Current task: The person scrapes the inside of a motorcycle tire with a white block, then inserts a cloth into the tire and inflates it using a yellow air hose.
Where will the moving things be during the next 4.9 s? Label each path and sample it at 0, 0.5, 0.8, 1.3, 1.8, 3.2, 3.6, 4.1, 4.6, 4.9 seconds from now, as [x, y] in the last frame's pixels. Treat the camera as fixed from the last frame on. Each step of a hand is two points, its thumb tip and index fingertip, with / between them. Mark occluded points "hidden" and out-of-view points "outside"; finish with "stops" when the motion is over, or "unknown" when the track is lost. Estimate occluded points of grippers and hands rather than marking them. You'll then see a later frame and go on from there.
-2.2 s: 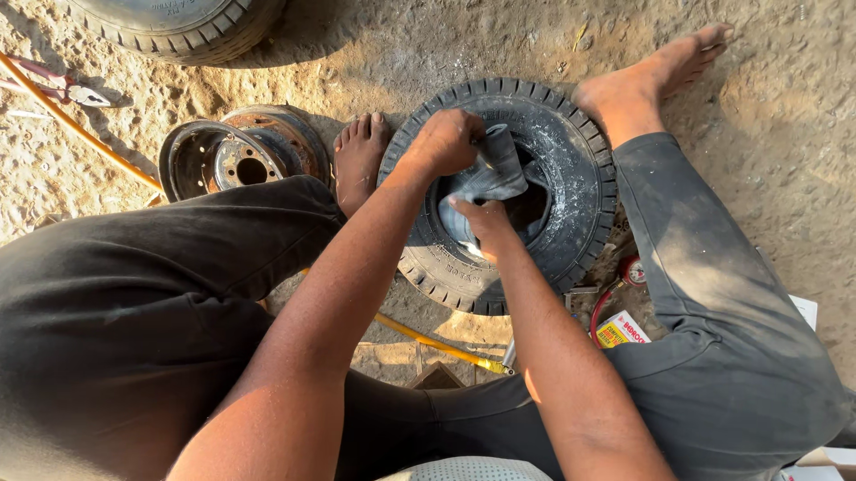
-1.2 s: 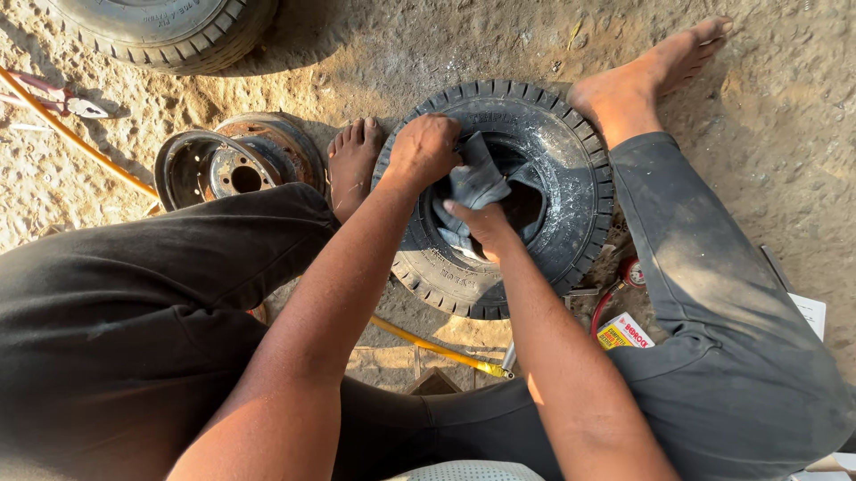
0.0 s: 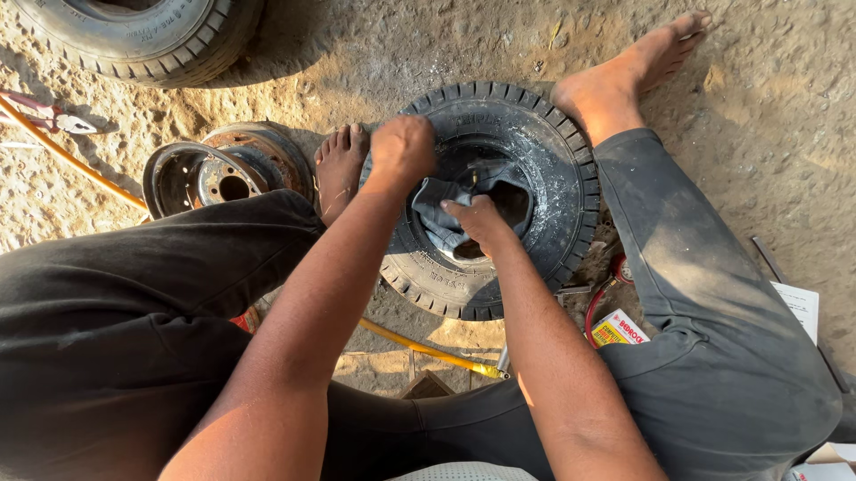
gray cloth-like inner tube: [448, 207] [450, 212] [458, 207] [456, 200] [457, 192] [454, 185] [455, 183] [453, 184] [453, 184] [457, 176]
left hand: [426, 164]/[418, 140] [429, 160]/[426, 70] [432, 170]/[427, 75] [443, 167]/[426, 77] [444, 163]/[410, 70] [433, 185]/[415, 76] [431, 180]/[416, 80] [433, 163]/[416, 71] [432, 170]/[414, 72] [428, 197]/[415, 79]
right hand: [435, 198]/[451, 204] [455, 185]/[464, 211] [488, 160]/[490, 175] [463, 163]/[462, 170] [464, 153]/[479, 153] [449, 155]/[477, 161] [434, 190]/[446, 183] [417, 206]/[446, 186] [420, 207]/[447, 189] [429, 176]/[467, 183]

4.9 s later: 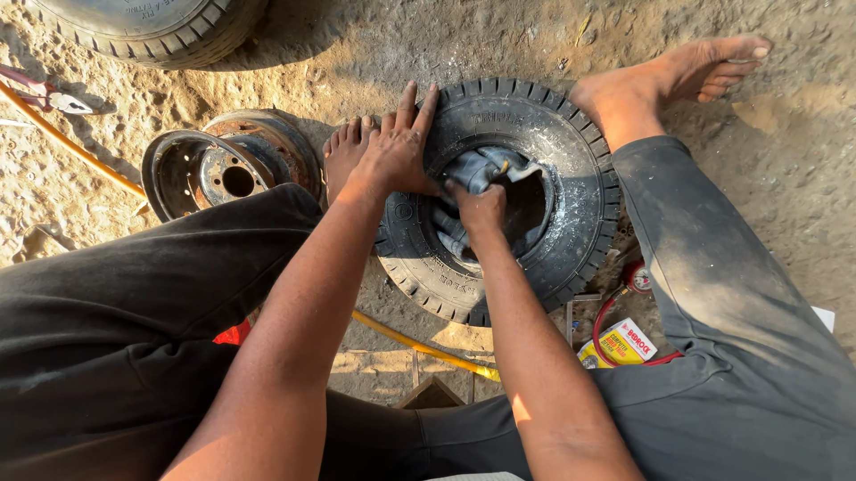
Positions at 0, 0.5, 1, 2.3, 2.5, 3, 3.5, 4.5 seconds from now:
left hand: [442, 200]/[435, 75] [442, 185]/[436, 83] [440, 162]/[437, 73] stops
right hand: [442, 177]/[480, 184] [446, 182]/[460, 178] [454, 183]/[455, 175] [439, 201]/[444, 183] [446, 201]/[446, 181] [441, 188]/[451, 178] [433, 183]/[454, 172] [425, 202]/[428, 191]

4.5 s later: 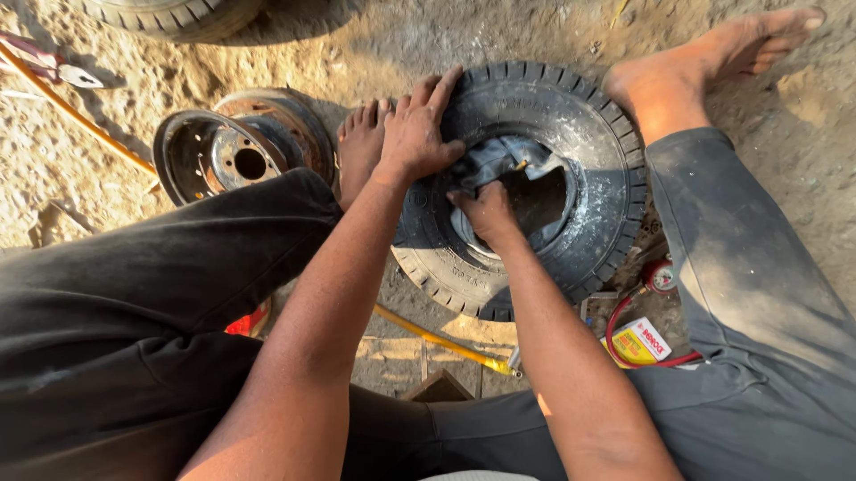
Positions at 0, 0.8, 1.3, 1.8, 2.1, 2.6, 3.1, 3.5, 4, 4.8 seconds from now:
gray cloth-like inner tube: [494, 162] [492, 172] [495, 149] [515, 157] [526, 152] [537, 171] [525, 165] [534, 171] [525, 232] [525, 232]
left hand: [464, 147]/[463, 50] [462, 151]/[463, 52] [463, 148]/[461, 49] [465, 149]/[464, 50] [466, 148]/[462, 50] [466, 156]/[464, 54] [471, 150]/[455, 55] [469, 152]/[454, 56] [475, 145]/[478, 78] [527, 237]/[512, 234]
right hand: [442, 191]/[446, 179] [445, 186]/[446, 181] [455, 146]/[448, 153] [485, 147]/[485, 149] [488, 129]/[487, 127] [543, 151]/[532, 155] [529, 131]/[515, 144] [454, 184]/[454, 181] [475, 178]/[483, 172] [553, 285]/[584, 297]

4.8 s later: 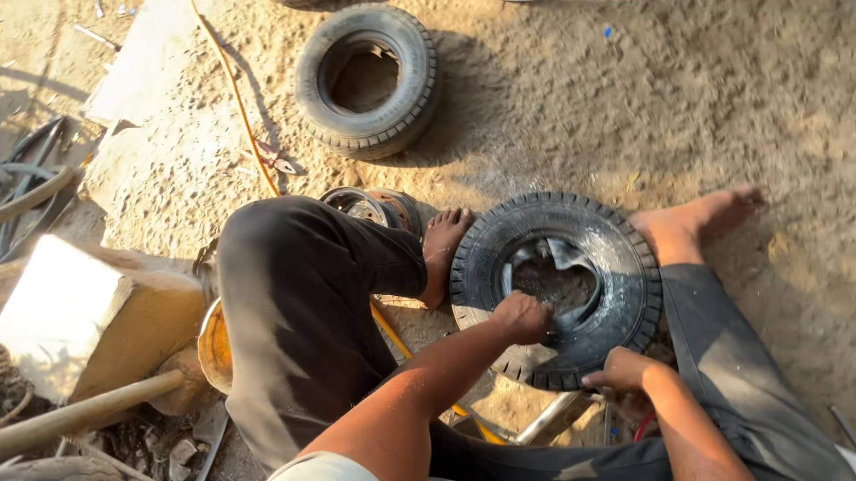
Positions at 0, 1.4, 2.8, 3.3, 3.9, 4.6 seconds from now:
small black tire dusted with white powder: [555, 290] [556, 238] [556, 238] [556, 238] [548, 233] [546, 261]
gray cloth-like inner tube: [562, 254] [562, 254] [562, 254] [562, 254] [562, 254] [519, 264]
yellow air hose: [401, 347] [279, 209] [260, 88] [433, 224] [413, 279] [430, 276]
left hand: [553, 321]/[541, 319] [308, 162]/[297, 149] [207, 84]/[200, 101] [535, 261]/[525, 256] [477, 289]/[515, 254] [581, 317]/[567, 300]
right hand: [574, 372]/[603, 391] [648, 279]/[656, 283] [661, 303]/[662, 300] [689, 307]/[674, 262] [605, 307]/[609, 311] [739, 259]/[706, 259]

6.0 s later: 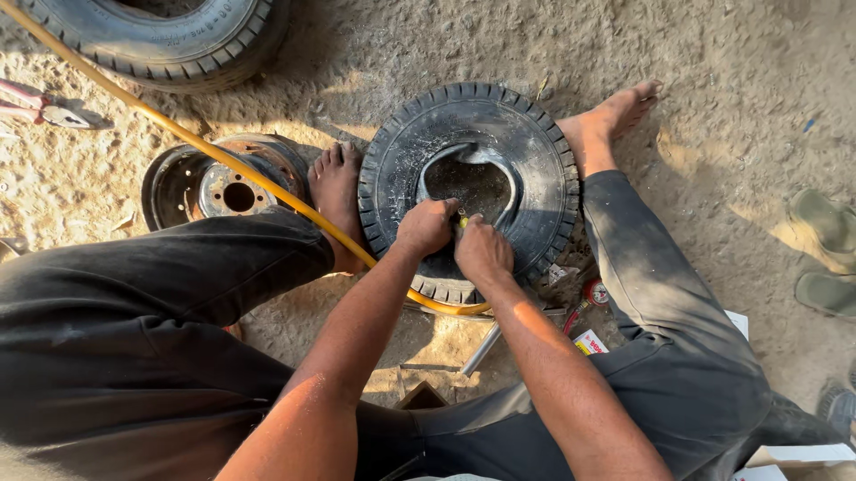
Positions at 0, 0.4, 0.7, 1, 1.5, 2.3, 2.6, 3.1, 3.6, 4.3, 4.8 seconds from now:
small black tire dusted with white powder: [469, 194] [469, 194] [469, 194] [469, 194] [469, 194] [469, 194] [469, 194] [471, 196] [494, 200] [504, 161] [517, 169]
left hand: [453, 222]/[461, 206] [464, 222]/[473, 213] [461, 223]/[468, 214] [459, 224]/[468, 214] [458, 226]/[468, 214] [458, 231]/[468, 217] [453, 234]/[465, 220] [493, 321]/[496, 240] [526, 305]/[537, 203] [458, 181]/[495, 176] [482, 147]/[524, 159]
right hand: [470, 232]/[477, 228] [468, 229]/[473, 230] [467, 234]/[475, 232] [465, 236]/[475, 232] [465, 238]/[476, 233] [464, 243]/[477, 235] [468, 250]/[478, 237] [637, 240]/[631, 239] [699, 215]/[687, 229] [539, 257]/[511, 203] [585, 203]/[530, 174]

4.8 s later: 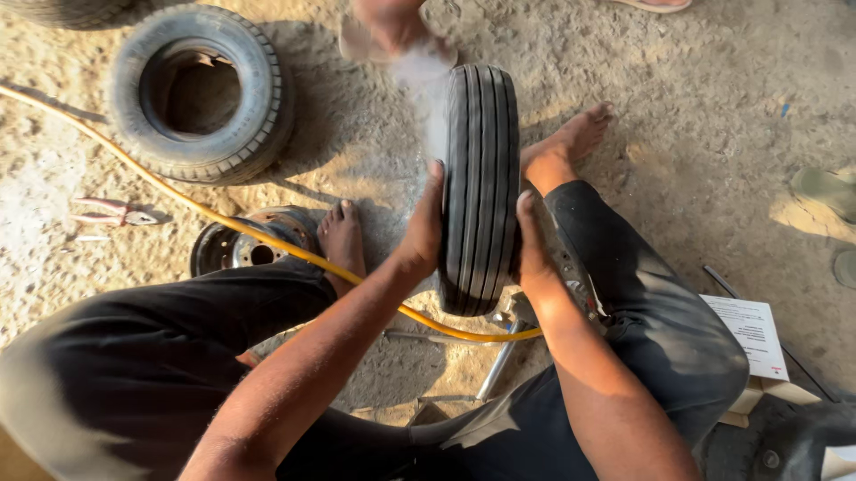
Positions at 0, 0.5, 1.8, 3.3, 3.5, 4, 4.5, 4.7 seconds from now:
small black tire dusted with white powder: [477, 190] [493, 180] [480, 162] [446, 188] [445, 188] [438, 196] stops
left hand: [430, 172]/[475, 178] [441, 165]/[469, 188] [430, 170]/[464, 178] [444, 280]/[437, 240] [456, 256]/[454, 222] [170, 130]/[147, 104] [207, 301]/[187, 300] [224, 289]/[183, 291]
right hand: [530, 203]/[490, 192] [562, 176]/[495, 168] [526, 193]/[486, 184] [490, 228]/[519, 237] [495, 224]/[516, 233] [522, 215]/[537, 206] [584, 273]/[584, 265] [563, 276]/[567, 265]

